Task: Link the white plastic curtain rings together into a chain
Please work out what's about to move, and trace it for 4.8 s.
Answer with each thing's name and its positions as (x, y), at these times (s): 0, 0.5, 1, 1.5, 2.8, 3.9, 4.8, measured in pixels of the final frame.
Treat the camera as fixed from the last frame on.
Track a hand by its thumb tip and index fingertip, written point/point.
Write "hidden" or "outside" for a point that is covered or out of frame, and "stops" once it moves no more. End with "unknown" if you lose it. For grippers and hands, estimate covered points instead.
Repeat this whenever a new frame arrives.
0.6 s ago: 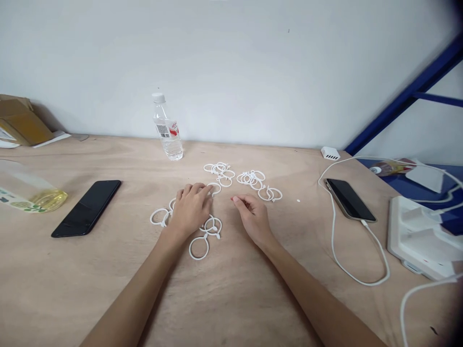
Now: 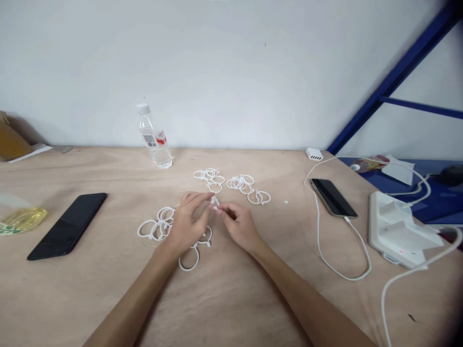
white plastic curtain ring: (214, 203) (215, 211) (219, 219) (203, 231) hidden hidden hidden
white plastic curtain ring: (215, 187) (215, 187) (215, 187) (215, 187) (219, 213) (206, 226) hidden
white plastic curtain ring: (218, 179) (218, 179) (218, 179) (218, 179) (218, 179) (221, 194) (219, 206)
left hand: (210, 205)/(216, 194) (217, 219)/(222, 205) (218, 226)/(221, 227) (207, 212)/(219, 203) (220, 217)/(217, 215) (212, 197)/(218, 194) (226, 210)/(225, 202)
right hand: (219, 210)/(214, 211) (221, 207)/(218, 207) (223, 205)/(222, 215) (211, 221)/(208, 224) (224, 204)/(223, 214) (226, 202)/(224, 197) (226, 208)/(217, 208)

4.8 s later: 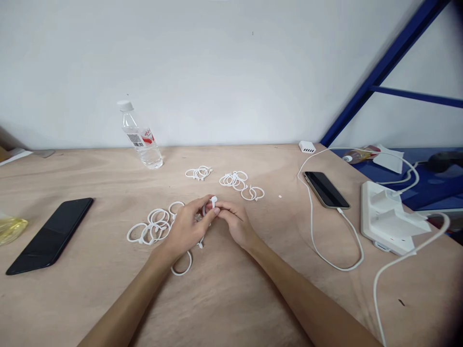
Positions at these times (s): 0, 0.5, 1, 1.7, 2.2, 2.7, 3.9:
white plastic curtain ring: (210, 205) (214, 209) (197, 222) hidden hidden hidden hidden
white plastic curtain ring: (191, 173) (191, 173) (191, 173) (189, 171) (183, 175) (208, 197) (209, 211)
left hand: (217, 209)/(216, 200) (218, 214)/(218, 203) (195, 212)/(206, 210) (194, 171)/(193, 172) (191, 173)/(192, 172) (205, 201)/(215, 193) (211, 216)/(216, 199)

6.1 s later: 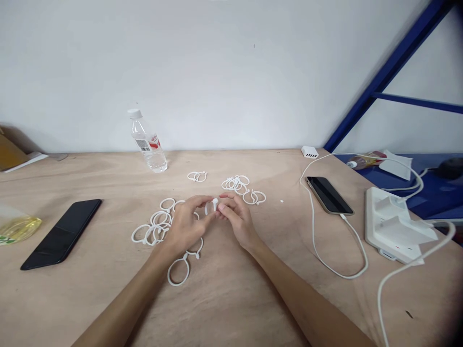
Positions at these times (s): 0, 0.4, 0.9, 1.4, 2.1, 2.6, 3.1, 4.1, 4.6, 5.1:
white plastic curtain ring: (211, 206) (213, 215) (199, 225) hidden hidden hidden hidden hidden hidden hidden
white plastic curtain ring: (200, 177) (200, 177) (200, 177) (201, 177) (218, 192) (211, 219) (206, 222) (188, 211) hidden hidden
white plastic curtain ring: (193, 175) (193, 175) (193, 175) (193, 175) (193, 175) (193, 175) (193, 175) (193, 175) (201, 187) (208, 210)
left hand: (218, 210)/(216, 200) (219, 217)/(208, 199) (203, 230)/(205, 216) (204, 187)/(202, 181) (211, 199)/(213, 199) (220, 223)/(214, 208) (216, 226)/(218, 212) (189, 206)/(199, 200) (200, 190)/(200, 191) (212, 214)/(207, 201)
right hand: (220, 205)/(219, 198) (218, 203)/(216, 207) (211, 211)/(212, 218) (213, 210)/(212, 216) (228, 195)/(223, 193) (217, 205)/(216, 211) (217, 206)/(212, 213) (213, 211)/(215, 220) (215, 208)/(216, 215) (217, 207)/(212, 207)

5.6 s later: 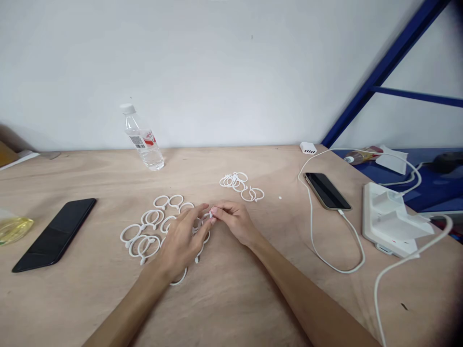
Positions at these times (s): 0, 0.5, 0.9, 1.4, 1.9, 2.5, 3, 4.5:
white plastic curtain ring: (208, 217) (203, 235) hidden hidden hidden hidden hidden hidden
white plastic curtain ring: hidden (226, 182) (226, 182) (224, 184) (211, 183) (220, 211) (208, 214) hidden
white plastic curtain ring: hidden hidden hidden hidden (223, 188) (223, 188) (223, 188) (222, 204)
left hand: (212, 219)/(209, 206) (203, 234)/(217, 225) (193, 214)/(203, 209) (221, 189)/(220, 191) (209, 181)/(208, 184) (211, 225)/(220, 221) (211, 219)/(211, 208) (224, 205)/(219, 209)
right hand: (211, 208)/(209, 219) (214, 205)/(213, 212) (216, 203)/(215, 210) (221, 199)/(218, 206) (219, 200)/(215, 202) (220, 196)/(218, 206) (215, 203)/(213, 209) (232, 192)/(232, 190)

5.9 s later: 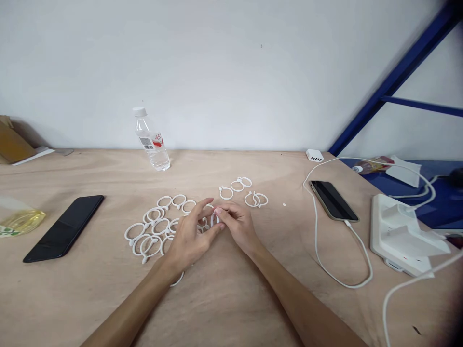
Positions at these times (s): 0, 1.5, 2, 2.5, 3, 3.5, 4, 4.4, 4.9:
white plastic curtain ring: (214, 219) (206, 213) hidden hidden hidden hidden hidden hidden hidden
white plastic curtain ring: (226, 193) (220, 204) (210, 207) (210, 217) hidden hidden hidden hidden hidden
white plastic curtain ring: (237, 186) (237, 186) (237, 186) (237, 186) (237, 186) (235, 192) (219, 209) (207, 216) hidden
left hand: (222, 223)/(214, 199) (201, 212)/(206, 206) (214, 214)/(212, 200) (213, 221)/(214, 224) (215, 202)/(226, 196) (232, 198)/(232, 197) (220, 215)/(218, 200) (207, 221)/(217, 210) (242, 209)/(247, 208)
right hand: (218, 207)/(211, 212) (219, 210)/(214, 212) (216, 211)/(211, 213) (216, 208)/(214, 215) (228, 200)/(224, 204) (237, 196)/(236, 197) (227, 199)/(222, 208) (227, 199)/(224, 209) (244, 196)/(244, 196)

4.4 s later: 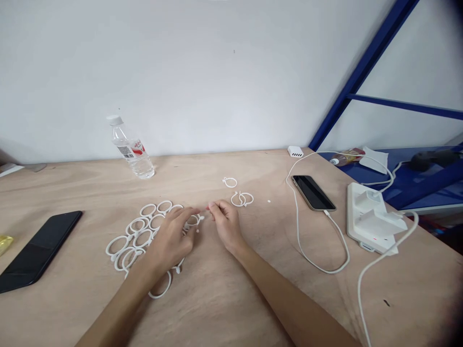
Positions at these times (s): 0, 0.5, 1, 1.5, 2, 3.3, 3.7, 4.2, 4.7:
white plastic curtain ring: (238, 200) (232, 199) (226, 199) (210, 213) (203, 216) hidden hidden hidden hidden
white plastic curtain ring: (247, 199) (247, 199) (247, 199) (247, 199) (247, 199) (247, 199) (228, 199) (189, 210) (191, 212)
left hand: (193, 226)/(202, 214) (227, 210)/(233, 209) (222, 208)/(221, 212) (210, 220)/(211, 221) (203, 221)/(200, 218) (227, 204)/(226, 209) (223, 204)/(222, 206) (193, 209)/(193, 205) (195, 212)/(193, 199)
right hand: (211, 202)/(208, 213) (227, 197)/(228, 197) (226, 198)/(228, 197) (217, 199)/(211, 205) (207, 207)/(204, 214) (221, 199)/(225, 198) (222, 199)/(225, 197) (195, 217)/(190, 222) (197, 214)/(190, 215)

